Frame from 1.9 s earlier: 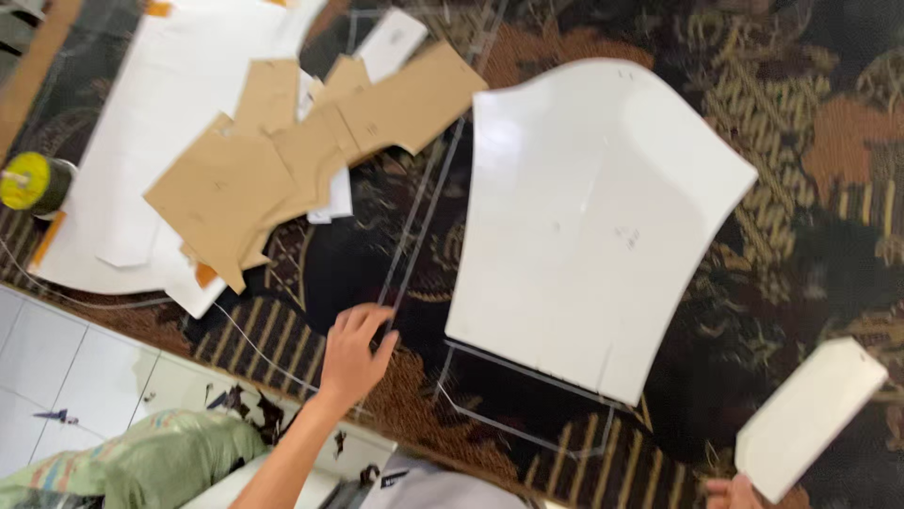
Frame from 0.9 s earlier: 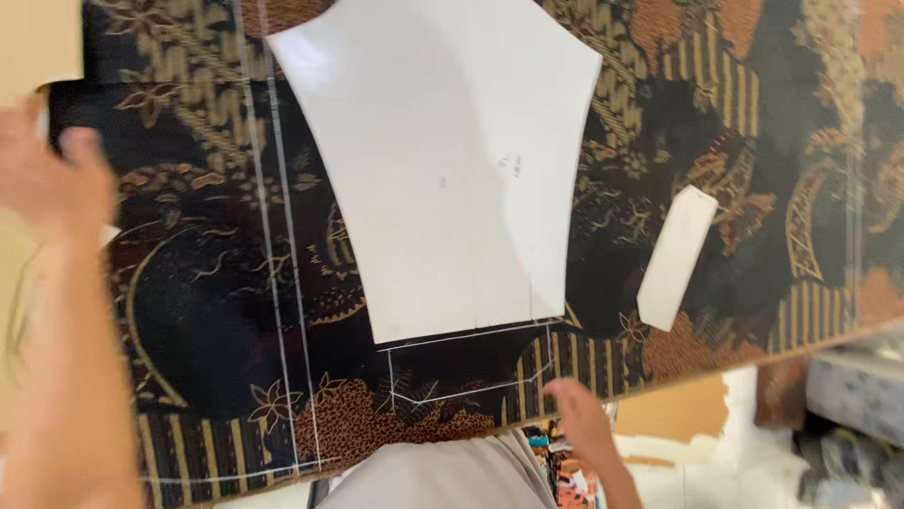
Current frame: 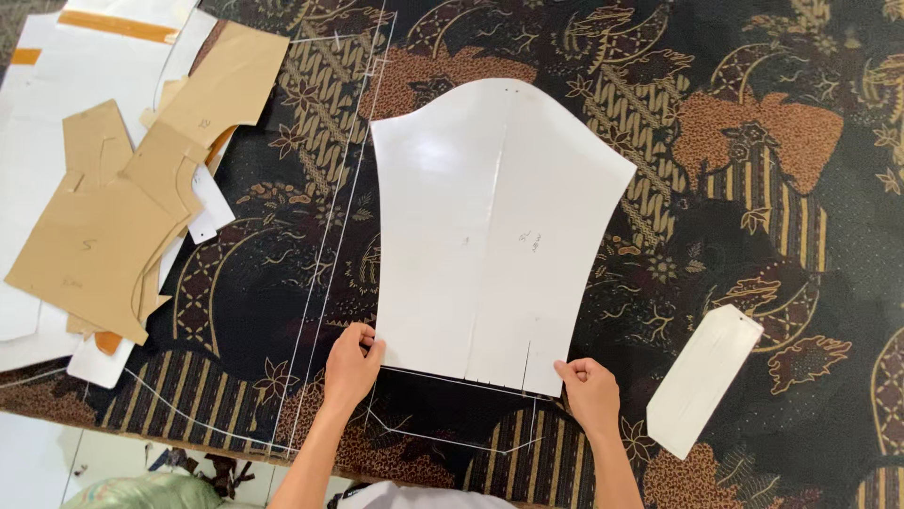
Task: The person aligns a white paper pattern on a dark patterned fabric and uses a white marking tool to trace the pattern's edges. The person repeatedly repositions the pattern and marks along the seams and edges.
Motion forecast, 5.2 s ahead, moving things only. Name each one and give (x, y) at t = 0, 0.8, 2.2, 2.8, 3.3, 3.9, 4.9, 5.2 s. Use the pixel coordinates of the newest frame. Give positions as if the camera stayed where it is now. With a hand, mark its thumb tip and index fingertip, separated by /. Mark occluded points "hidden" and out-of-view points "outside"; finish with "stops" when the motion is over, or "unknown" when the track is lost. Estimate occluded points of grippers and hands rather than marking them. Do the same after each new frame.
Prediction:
white paper sleeve pattern: (489, 235) (500, 231) (491, 268) (508, 320) (518, 327) (491, 263) (573, 322) (593, 266)
left hand: (382, 340)/(371, 333) (379, 302)/(376, 279) (403, 304)/(412, 277) (477, 354)/(476, 335) (484, 371)/(485, 342) (380, 333)/(388, 290) (473, 313)/(462, 280) (452, 279)/(482, 271)
right hand: (558, 362)/(564, 371) (604, 343)/(617, 309) (553, 368)/(566, 358) (555, 390)/(522, 377) (568, 400)/(549, 391) (578, 373)/(564, 359) (658, 389)/(651, 358) (669, 347)/(649, 329)

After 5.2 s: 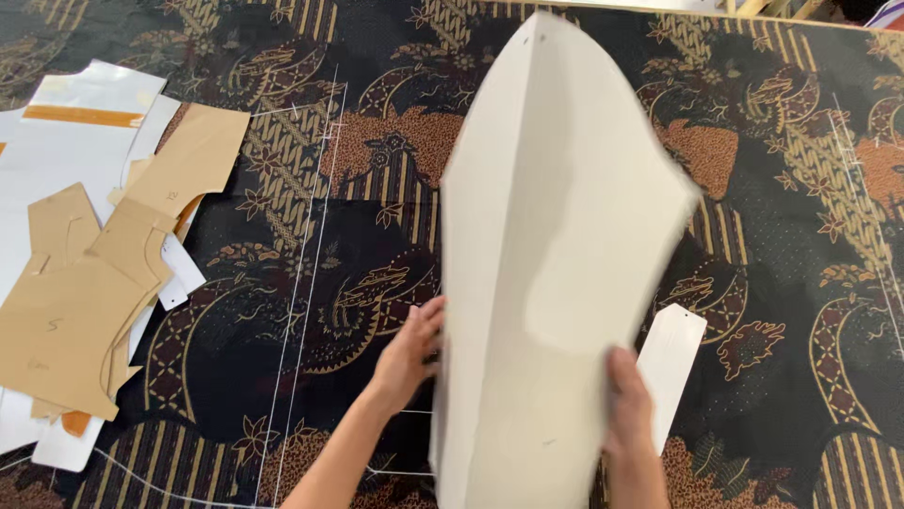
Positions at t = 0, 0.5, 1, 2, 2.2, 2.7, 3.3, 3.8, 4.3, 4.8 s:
white paper sleeve pattern: (544, 283) (510, 320) (496, 361) (450, 346) (465, 349) (505, 352) (525, 350) (517, 352) (562, 331) (515, 325)
left hand: (417, 309)/(446, 300) (493, 379)/(509, 368) (448, 392)/(453, 379) (397, 364)/(404, 356) (407, 368)/(413, 363) (447, 385)/(446, 367) (479, 387)/(485, 378) (465, 391)/(457, 372) (439, 341)/(447, 328) (455, 329)/(462, 329)
right hand: (617, 344)/(601, 332) (498, 366)/(520, 340) (546, 363)/(540, 353) (495, 376)/(509, 361) (505, 369)/(499, 362) (548, 359)/(545, 340) (505, 415)/(496, 373) (567, 394)/(598, 370) (670, 384)/(675, 369) (593, 387)/(561, 382)

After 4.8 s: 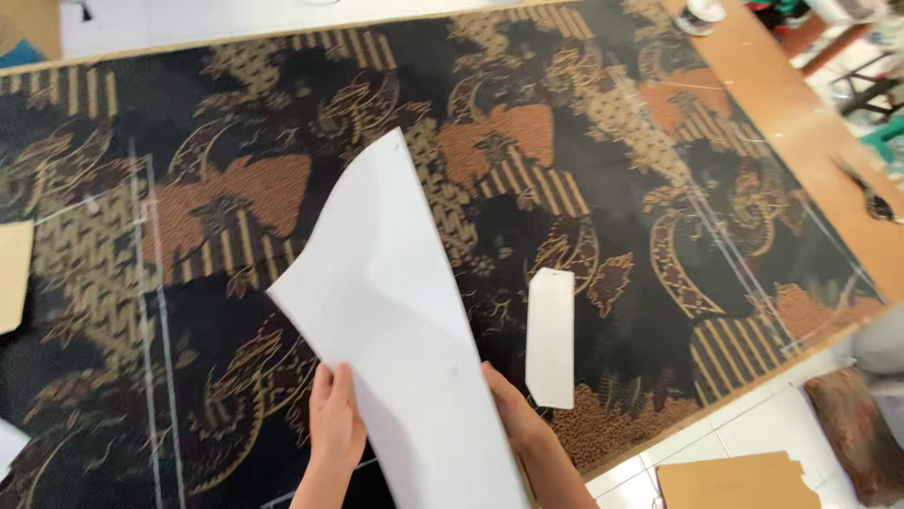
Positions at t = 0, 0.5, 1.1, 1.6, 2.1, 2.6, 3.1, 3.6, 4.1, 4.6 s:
white paper sleeve pattern: (403, 332) (484, 362) (429, 351) (385, 357) (313, 365) (321, 331) (343, 308) (343, 305) (317, 262) (351, 294)
left hand: (342, 360)/(352, 357) (435, 453)/(445, 448) (368, 435)/(380, 428) (371, 428)/(351, 412) (345, 437)/(356, 426) (361, 434)/(360, 417) (264, 372)/(247, 370) (285, 435)/(272, 421) (190, 340)/(177, 314) (289, 419)/(270, 412)
right hand: (489, 361)/(465, 368) (533, 359)/(538, 339) (472, 344)/(467, 330) (438, 353)/(432, 340) (363, 469)/(360, 449) (375, 474)/(370, 431) (439, 327)/(452, 329) (445, 370)/(455, 372) (456, 265)/(457, 275) (452, 353)/(464, 362)

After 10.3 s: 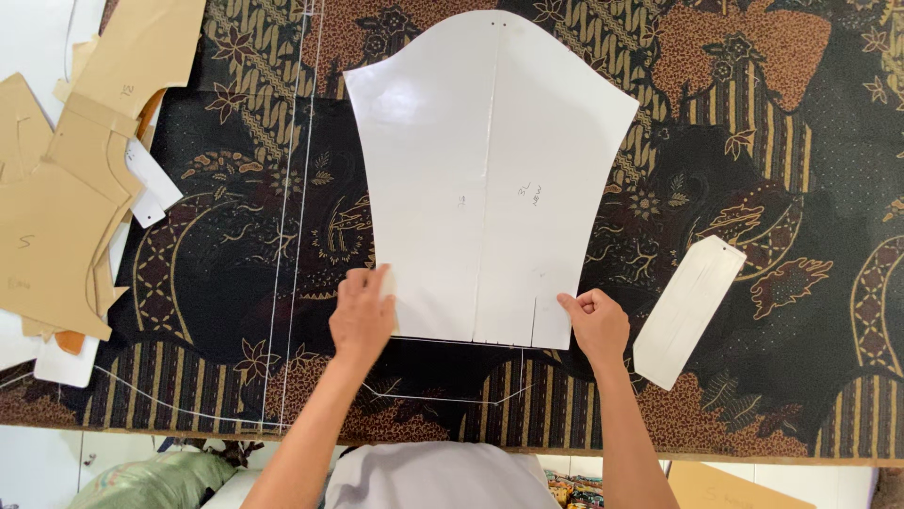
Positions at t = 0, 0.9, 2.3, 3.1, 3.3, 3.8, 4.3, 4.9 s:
white paper sleeve pattern: (484, 187) (436, 185) (438, 179) (489, 189) (486, 189) (482, 190) (337, 110) (438, 175)
left hand: (392, 300)/(382, 270) (457, 333)/(446, 293) (462, 326)/(459, 296) (463, 322)/(464, 288) (462, 320)/(463, 287) (461, 320)/(463, 286) (451, 327)/(455, 293) (442, 318)/(445, 290)
right hand: (561, 297)/(574, 314) (436, 324)/(448, 275) (456, 314)/(468, 265) (563, 308)/(564, 310) (567, 303)/(576, 285) (538, 287)/(554, 241) (372, 376)/(363, 310) (482, 330)/(487, 274)

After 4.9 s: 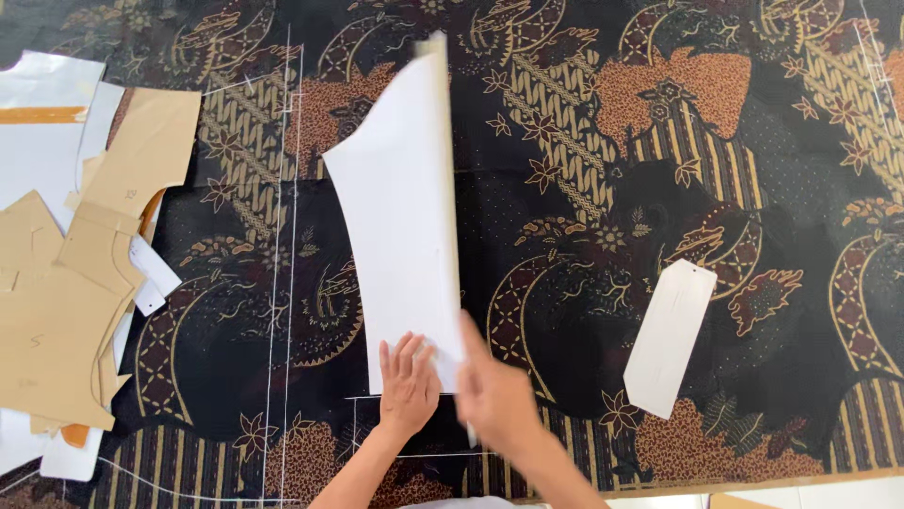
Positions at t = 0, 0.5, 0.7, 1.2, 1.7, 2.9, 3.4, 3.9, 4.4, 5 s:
white paper sleeve pattern: (412, 233) (462, 243) (462, 243) (454, 255) (460, 250) (449, 261) (452, 259) (461, 247) (516, 225) (463, 243)
left hand: (433, 368)/(433, 340) (431, 362)/(434, 344) (387, 354)/(381, 342) (369, 367)/(361, 368) (374, 371)/(365, 371) (378, 371)/(365, 372) (378, 367)/(366, 368) (378, 348)/(370, 329) (493, 381)/(496, 329) (381, 365)/(367, 339)
right hand: (467, 375)/(467, 319) (556, 342)/(564, 351) (555, 347)/(564, 357) (553, 352)/(565, 365) (556, 347)/(567, 358) (557, 351)/(566, 367) (557, 349)/(566, 365) (555, 339)/(565, 350) (555, 333)/(567, 344) (552, 332)/(564, 342)

